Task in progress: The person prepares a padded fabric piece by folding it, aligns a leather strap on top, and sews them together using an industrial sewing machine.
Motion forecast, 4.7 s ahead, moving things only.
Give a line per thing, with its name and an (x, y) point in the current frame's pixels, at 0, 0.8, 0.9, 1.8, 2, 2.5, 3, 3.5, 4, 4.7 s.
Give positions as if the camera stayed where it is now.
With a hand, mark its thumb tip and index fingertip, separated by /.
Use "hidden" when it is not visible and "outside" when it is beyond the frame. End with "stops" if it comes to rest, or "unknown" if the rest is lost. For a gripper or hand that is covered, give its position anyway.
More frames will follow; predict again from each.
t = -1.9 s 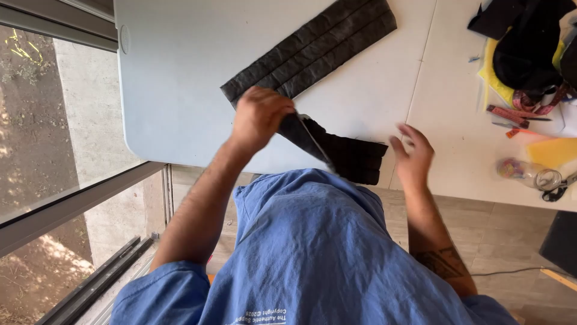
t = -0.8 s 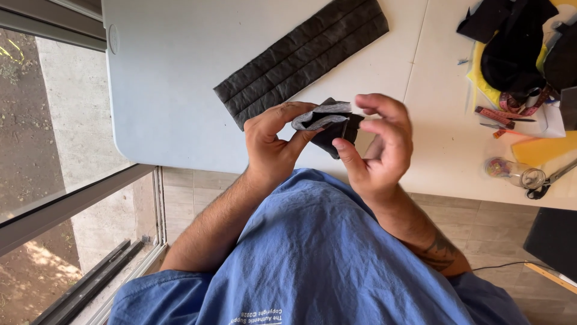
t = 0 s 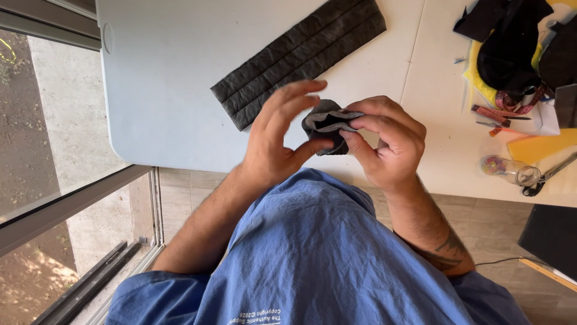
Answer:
left hand: (339, 140)/(320, 97) (342, 139)/(321, 124) (331, 143)/(320, 124) (312, 119)/(310, 122) (316, 121)/(315, 126) (323, 137)/(310, 129) (322, 140)/(306, 134) (325, 144)/(311, 132) (329, 143)/(314, 142) (332, 147)/(317, 144)
right hand: (339, 128)/(351, 126) (333, 126)/(337, 128) (335, 127)/(337, 126) (333, 135)/(335, 130) (329, 133)/(329, 130) (340, 134)/(340, 124) (340, 138)/(342, 132) (346, 130)/(349, 129) (337, 139)/(343, 133) (343, 132)/(346, 134)

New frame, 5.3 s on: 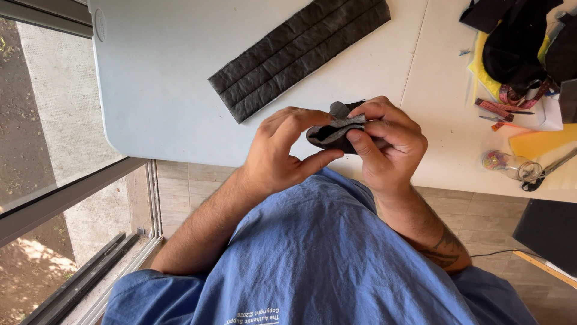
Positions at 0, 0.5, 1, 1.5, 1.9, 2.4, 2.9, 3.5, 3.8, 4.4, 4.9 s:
black quilted padded strip with gray backing: (336, 131) (338, 132) (337, 131) (336, 131) (329, 127) (302, 116) (290, 129) (260, 129) (255, 122) (249, 105) (258, 109)
left hand: (341, 149)/(327, 122) (336, 136)/(331, 118) (335, 136)/(329, 119) (343, 145)/(329, 105) (323, 134)/(314, 112) (281, 105)/(265, 92) (265, 107)/(249, 94) (183, 74)/(178, 67) (163, 62)/(158, 49) (146, 46)/(139, 34) (151, 57)/(145, 62)
right hand: (348, 130)/(355, 137) (349, 128)/(360, 131) (353, 127)/(368, 129) (352, 128)/(374, 129) (385, 143)/(384, 101) (332, 163)/(340, 126) (319, 156)/(328, 143) (324, 183)/(322, 178) (336, 191)/(333, 189) (343, 176)/(361, 180) (362, 158)/(365, 163)

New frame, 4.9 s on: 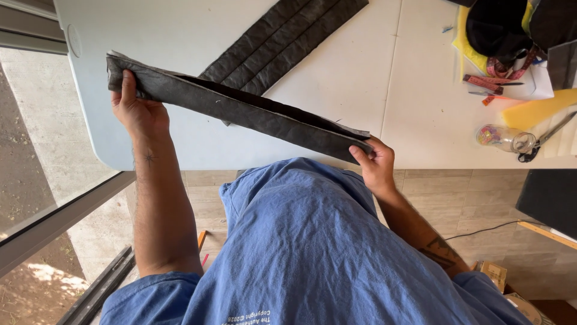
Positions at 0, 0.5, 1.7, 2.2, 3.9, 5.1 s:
black quilted padded strip with gray backing: (242, 108) (252, 119) (394, 85) (346, 113) hidden outside
left hand: (126, 68)/(121, 73) (140, 79)/(135, 83) (241, 63)/(241, 52) (248, 120)/(250, 95) unknown
right hand: (352, 147)/(355, 151) (355, 149)/(362, 166) (453, 146)/(458, 137) (385, 149)/(388, 137) (528, 297)/(528, 294) outside

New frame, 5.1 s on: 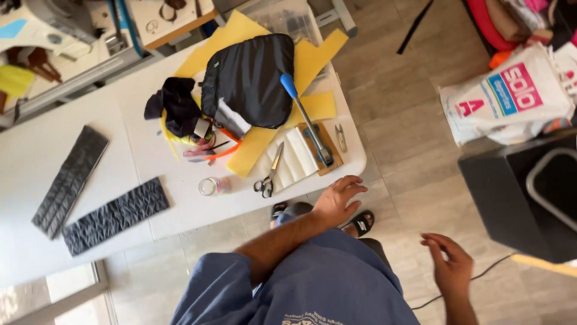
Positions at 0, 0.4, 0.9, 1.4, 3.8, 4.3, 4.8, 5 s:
left hand: (357, 200)/(364, 188) (413, 161)/(421, 152) (487, 76)/(498, 67) (546, 46)/(561, 39) unknown
right hand: (429, 237)/(423, 234) (502, 179)/(498, 172) (545, 59)/(539, 46) outside unknown

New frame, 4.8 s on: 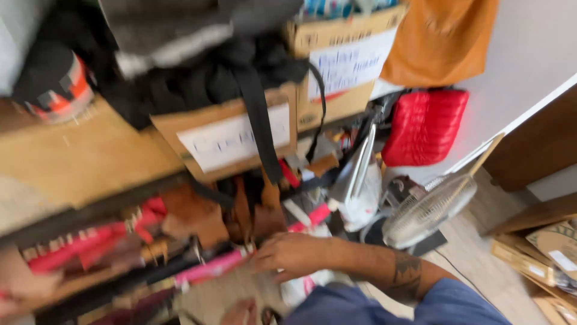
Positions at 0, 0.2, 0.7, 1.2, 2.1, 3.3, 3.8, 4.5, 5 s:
left hand: (255, 309)/(255, 302) (271, 312)/(270, 306) outside outside outside outside outside outside outside
right hand: (284, 282)/(265, 270) (326, 300)/(305, 287) outside outside outside outside unknown

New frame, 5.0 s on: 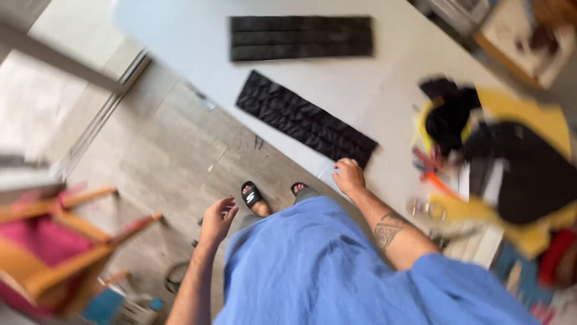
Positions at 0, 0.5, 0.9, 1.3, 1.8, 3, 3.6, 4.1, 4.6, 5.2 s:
brown leather strap: hidden hidden hidden hidden hidden hidden (566, 20) outside (405, 164) (316, 129)
left hand: (236, 205)/(233, 196) (279, 178)/(281, 168) (319, 166)/(320, 152) (324, 163)/(321, 151) (326, 165)/(322, 153) (400, 94)/(395, 73) (405, 89)/(401, 68) (405, 93)/(400, 69) (400, 161)/(409, 147) (248, 101)/(246, 100)
right hand: (333, 171)/(334, 166) (355, 208)/(354, 205) (383, 201)/(381, 197) (446, 182)/(439, 175) (451, 180)/(444, 182) (541, 66)/(533, 67) (537, 29)/(547, 23) outside (415, 166)/(411, 159) (376, 161)/(375, 159)

